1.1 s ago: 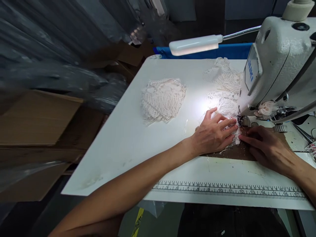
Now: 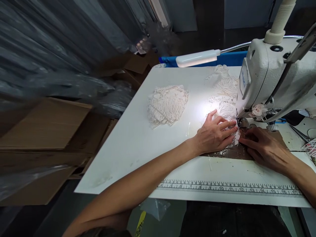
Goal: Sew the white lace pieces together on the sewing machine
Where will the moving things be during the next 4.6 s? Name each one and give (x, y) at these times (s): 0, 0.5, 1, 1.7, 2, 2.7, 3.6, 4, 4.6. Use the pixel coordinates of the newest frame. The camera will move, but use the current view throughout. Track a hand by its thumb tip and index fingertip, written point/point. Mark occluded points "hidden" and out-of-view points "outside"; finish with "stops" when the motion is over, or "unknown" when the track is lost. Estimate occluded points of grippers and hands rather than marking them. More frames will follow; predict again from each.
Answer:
right hand: (249, 143)/(239, 142) (249, 142)/(236, 138) (249, 142)/(234, 139) (255, 137)/(244, 132) (255, 137)/(244, 131) (247, 144)/(237, 141) (248, 142)/(235, 139) stops

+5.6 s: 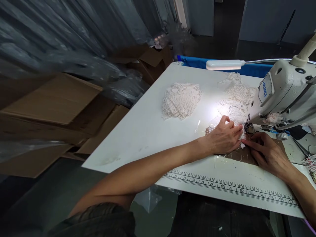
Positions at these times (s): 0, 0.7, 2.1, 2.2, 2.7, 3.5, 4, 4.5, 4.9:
white lace piece: (235, 119) (235, 119) (236, 119) (236, 119) (236, 120) (236, 119) (237, 123) (232, 135) (233, 135)
left hand: (242, 139)/(240, 131) (241, 139)/(242, 132) (241, 140)/(243, 133) (241, 140)/(243, 133) (241, 140)/(243, 133) (241, 140)/(243, 133) (242, 147)/(239, 136) (235, 159)/(234, 156) (239, 152)/(236, 152)
right hand: (253, 147)/(241, 141) (252, 148)/(241, 141) (255, 146)/(244, 141) (255, 145)/(246, 139) (252, 148)/(242, 142) (252, 147)/(242, 142) (261, 139)/(251, 136) (261, 148)/(249, 144) (253, 167)/(241, 158)

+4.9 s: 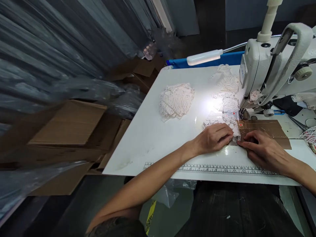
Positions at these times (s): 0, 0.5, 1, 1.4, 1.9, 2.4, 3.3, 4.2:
white lace piece: (226, 122) (226, 123) (224, 120) (225, 118) (226, 117) (226, 112) stops
left hand: (233, 136)/(232, 137) (234, 138)/(231, 140) (233, 139)/(230, 138) (237, 140)/(237, 131) (237, 135)/(237, 127) (236, 126)/(238, 121) stops
right hand: (249, 148)/(237, 143) (249, 148)/(238, 144) (247, 145)/(236, 139) (246, 145)/(235, 139) (246, 142)/(236, 136) (246, 134)/(236, 130) (249, 130)/(240, 126) (251, 130)/(241, 125)

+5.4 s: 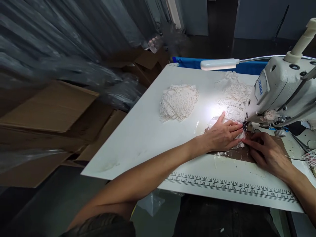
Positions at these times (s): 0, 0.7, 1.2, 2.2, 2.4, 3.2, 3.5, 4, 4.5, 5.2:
white lace piece: (232, 118) (233, 118) (232, 119) (233, 116) (232, 113) (232, 119) (232, 117) (231, 113) (227, 111) (227, 111)
blue thread snips: (280, 129) (280, 129) (280, 129) (280, 129) (280, 129) (281, 130) (282, 131) (256, 132) (245, 130) (245, 128)
left hand: (242, 140)/(243, 133) (241, 139)/(242, 132) (240, 139)/(241, 133) (241, 132)/(239, 135) (241, 126)/(239, 131) (241, 141)/(242, 140) (237, 132)/(241, 140) (244, 132)/(243, 119) (240, 128)/(240, 117) (240, 131)/(241, 119)
right hand: (252, 148)/(241, 141) (252, 147)/(242, 141) (252, 147)/(242, 140) (259, 138)/(253, 140) (254, 140)/(248, 137) (276, 128)/(271, 127) (279, 133)/(277, 134) (259, 135)/(260, 143) (247, 130)/(247, 132) (245, 130)/(247, 136)

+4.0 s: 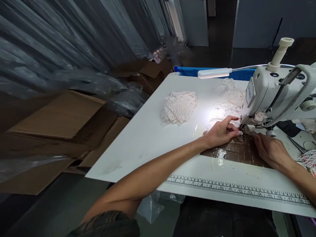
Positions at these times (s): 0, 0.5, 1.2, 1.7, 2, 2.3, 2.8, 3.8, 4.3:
blue thread snips: (252, 134) (243, 133) (242, 131) (263, 135) (275, 138) stops
left hand: (239, 134)/(239, 122) (236, 131)/(236, 120) (235, 133)/(237, 122) (237, 136)/(236, 138) (239, 133)/(239, 135) (239, 136)/(236, 138) (238, 137)/(236, 139) (237, 141)/(236, 140) (233, 142)/(235, 138)
right hand: (253, 137)/(256, 145) (242, 132)/(244, 134) (240, 132)/(243, 138) (260, 135)/(260, 136) (250, 143)/(242, 139) (249, 146)/(241, 140) (254, 138)/(245, 136) (249, 144)/(240, 138) (246, 142)/(239, 136)

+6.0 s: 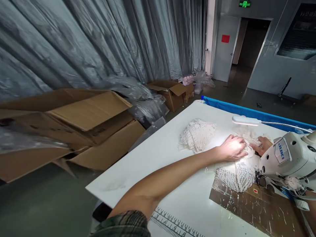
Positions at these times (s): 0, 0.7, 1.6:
bunch of sewn white lace pieces: (248, 144) (243, 136) (244, 136)
left hand: (247, 152)/(243, 149) (242, 144)/(240, 145) (238, 144)/(240, 141)
right hand: (253, 138)/(254, 141) (246, 139)/(248, 137) (246, 146)/(251, 140)

